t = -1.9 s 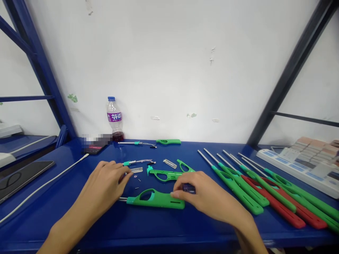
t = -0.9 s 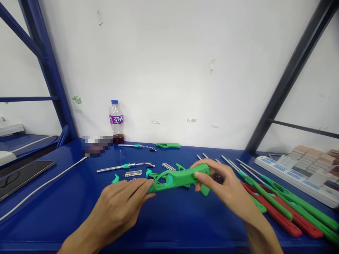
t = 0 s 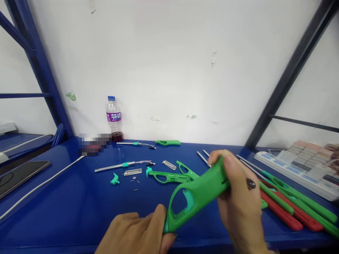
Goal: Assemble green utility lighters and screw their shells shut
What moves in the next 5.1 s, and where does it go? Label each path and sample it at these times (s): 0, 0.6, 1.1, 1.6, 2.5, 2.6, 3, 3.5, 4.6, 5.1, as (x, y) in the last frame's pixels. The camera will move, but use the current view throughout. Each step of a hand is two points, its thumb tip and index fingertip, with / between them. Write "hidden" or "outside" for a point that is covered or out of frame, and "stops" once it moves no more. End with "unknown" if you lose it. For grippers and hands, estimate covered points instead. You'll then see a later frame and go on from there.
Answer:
green lighter body shell: (197, 195) (199, 201) (186, 182) (178, 176) (174, 173) (174, 173) (176, 172) (181, 174) (172, 173) (184, 171)
green lighter cover shell: hidden hidden hidden hidden (173, 169) (174, 169) (175, 167) (182, 168) (171, 165) (150, 151)
teal lighter trigger: (188, 202) (191, 212) (178, 193) (170, 181) (165, 177) (165, 177) (166, 176) (174, 178) hidden (174, 177)
dark-handled screwdriver: (249, 184) (237, 179) (221, 169) (214, 171) (201, 174) (201, 175) (205, 174) (217, 173) (205, 171) (216, 168)
right hand: (224, 154)/(209, 169) (215, 151)/(195, 161) (205, 149)/(193, 151) (192, 165)/(186, 152) (180, 166)/(183, 150) (180, 166)/(184, 149) (181, 166)/(186, 148) (191, 165)/(194, 146) (180, 163)/(183, 147) (191, 158)/(193, 148)

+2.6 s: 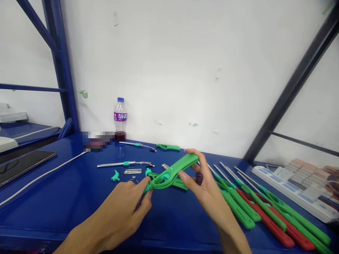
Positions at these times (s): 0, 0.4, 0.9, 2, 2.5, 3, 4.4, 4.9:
green lighter body shell: (174, 174) (176, 173) (181, 175) (173, 173) (183, 172) (190, 167) (179, 172) (173, 176)
green lighter cover shell: (174, 170) (176, 169) (181, 170) (172, 166) (153, 151) (132, 164) stops
metal nozzle tube with teal collar and wires: hidden hidden hidden hidden (140, 210) (146, 193) (141, 178) (141, 184)
clear fuel tank: hidden hidden hidden hidden (193, 162) (200, 159) (190, 161) (179, 165)
teal lighter trigger: (165, 177) (167, 176) (174, 178) hidden (174, 177) (181, 168) (168, 174) (159, 182)
dark-handled screwdriver: (199, 178) (203, 178) (214, 177) (203, 175) (214, 173) (224, 171) (209, 175) (200, 178)
left hand: (150, 189)/(149, 200) (150, 188)/(148, 200) (149, 186)/(144, 209) (145, 175)/(147, 189) (133, 160)/(134, 178) (123, 165)/(116, 175) (147, 178)/(154, 172) (151, 181)/(150, 188)
right hand: (180, 168)/(185, 153) (182, 168)/(186, 152) (191, 168)/(194, 151) (180, 165)/(184, 151) (191, 161)/(193, 153) (202, 157)/(204, 151) (185, 163)/(189, 149) (174, 169)/(178, 156)

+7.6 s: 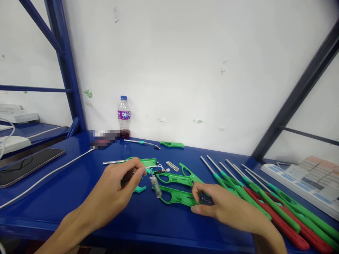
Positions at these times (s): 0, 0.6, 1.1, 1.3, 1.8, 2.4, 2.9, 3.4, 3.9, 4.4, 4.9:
metal nozzle tube with teal collar and wires: (143, 171) (151, 186) (148, 183) (142, 181) (64, 194) (136, 170) (131, 179) (130, 184) (134, 182) stops
clear fuel tank: (156, 187) (153, 215) (161, 198) (167, 193) (211, 178) (206, 179) (195, 181) (189, 184) (171, 194) (171, 198) (179, 184)
dark-handled screwdriver: (206, 199) (177, 200) (185, 198) (192, 196) (234, 184) (229, 186) (216, 185) (207, 187) (189, 192) (188, 194) (196, 184)
left hand: (144, 166)/(142, 180) (153, 181)/(152, 200) (152, 177)/(149, 196) (148, 173)/(146, 190) (97, 142)/(86, 153) (140, 166)/(137, 175) (141, 176)/(143, 181) (149, 178)/(153, 176) (162, 193)/(163, 197) (151, 193)/(166, 202) (131, 169)/(130, 175)
right hand: (193, 208)/(198, 205) (158, 203)/(158, 203) (158, 199)/(167, 203) (164, 190)/(170, 198) (207, 174)/(206, 186) (203, 175)/(201, 181) (194, 174)/(194, 188) (186, 176)/(193, 195) (166, 187)/(176, 204) (166, 190)/(172, 205) (174, 180)/(178, 188)

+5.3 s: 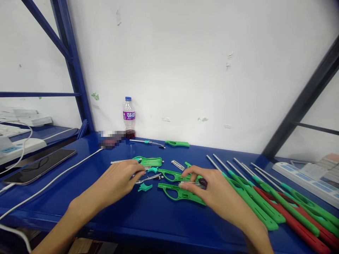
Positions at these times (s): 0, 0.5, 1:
clear fuel tank: (184, 182) (183, 182) (187, 176)
left hand: (143, 171)/(145, 175) (137, 182)/(143, 183) (138, 174)/(139, 182)
right hand: (179, 181)/(180, 181) (179, 180)/(182, 188) (185, 172)/(189, 188)

